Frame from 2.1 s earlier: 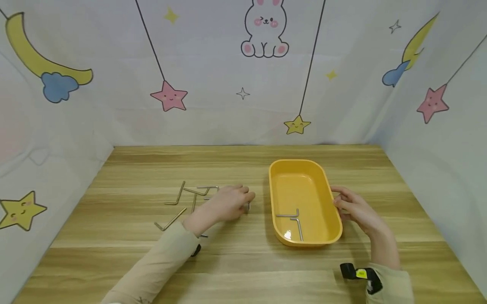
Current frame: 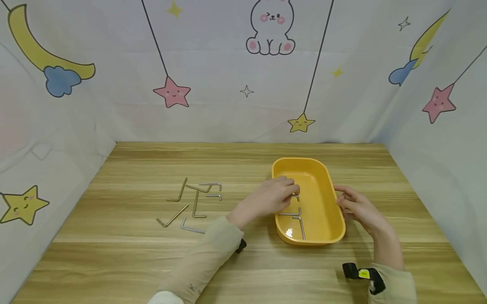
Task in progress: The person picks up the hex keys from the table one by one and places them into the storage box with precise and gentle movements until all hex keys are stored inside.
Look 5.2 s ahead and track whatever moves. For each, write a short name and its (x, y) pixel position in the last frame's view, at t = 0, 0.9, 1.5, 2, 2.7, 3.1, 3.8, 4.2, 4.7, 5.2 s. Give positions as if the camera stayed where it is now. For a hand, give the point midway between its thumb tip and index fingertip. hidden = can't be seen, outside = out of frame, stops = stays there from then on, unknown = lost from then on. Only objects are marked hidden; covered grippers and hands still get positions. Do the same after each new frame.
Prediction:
short silver hex key: (297, 197) (295, 202) (295, 204) (294, 208) (289, 208) stops
left hand: (288, 195) (287, 199) (289, 202) (289, 199) (289, 201) (284, 204) (265, 215) (255, 222) (239, 226) (218, 229)

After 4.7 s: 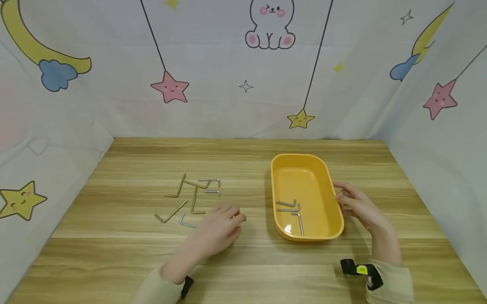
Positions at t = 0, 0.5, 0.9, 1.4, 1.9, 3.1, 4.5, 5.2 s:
long silver hex key: (189, 225) (189, 225) (189, 225) (189, 225) (202, 230) hidden hidden hidden
left hand: (238, 223) (217, 225) (203, 221) (197, 221) (202, 222) (200, 221) (216, 219) (233, 216)

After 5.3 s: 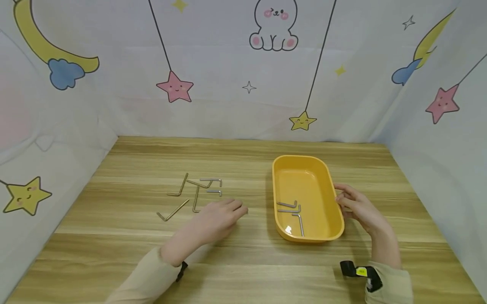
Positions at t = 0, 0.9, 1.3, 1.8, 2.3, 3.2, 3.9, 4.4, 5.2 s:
long silver hex key: hidden hidden hidden hidden hidden (304, 188) (301, 190) (300, 192) (290, 200)
left hand: (236, 214) (251, 198) (262, 194) (274, 191) (285, 189) (295, 189) (292, 191) stops

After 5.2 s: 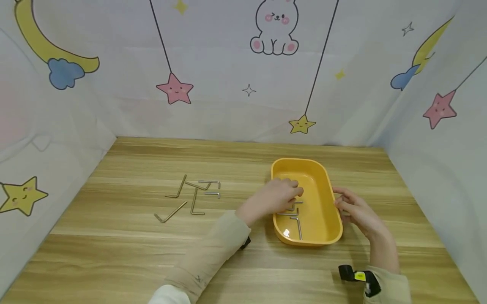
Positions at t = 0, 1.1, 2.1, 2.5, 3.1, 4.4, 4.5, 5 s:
long gold hex key: (193, 203) (193, 203) (193, 203) (193, 203) (193, 203) (193, 203) (193, 203) (193, 192)
left hand: (292, 198) (285, 215) (262, 216) (247, 216) (224, 215) (201, 213) stops

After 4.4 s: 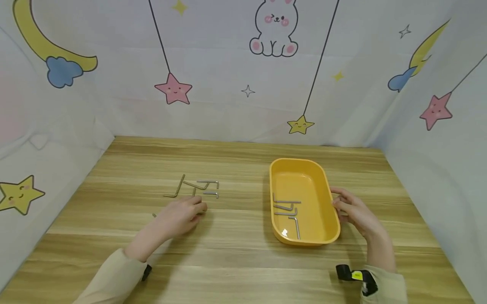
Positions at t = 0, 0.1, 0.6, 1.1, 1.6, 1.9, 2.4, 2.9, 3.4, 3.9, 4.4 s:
long gold hex key: (194, 193) (194, 193) (194, 191) (195, 191) (194, 192) (193, 194) hidden hidden hidden (219, 218) (235, 210)
left hand: (200, 213) (199, 213) (200, 210) (201, 209) (201, 209) (202, 210) (201, 210) (199, 208) (205, 208) (211, 207) (224, 201)

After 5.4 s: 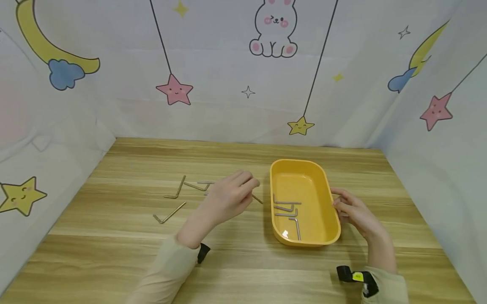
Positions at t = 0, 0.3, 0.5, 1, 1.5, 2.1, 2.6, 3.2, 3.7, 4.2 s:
long gold hex key: (256, 198) (265, 196) (272, 195) (286, 197) (295, 200) (302, 210) (304, 212) (309, 214) stops
left hand: (247, 187) (257, 183) (265, 181) (280, 181) (290, 184) (297, 194) (299, 196) stops

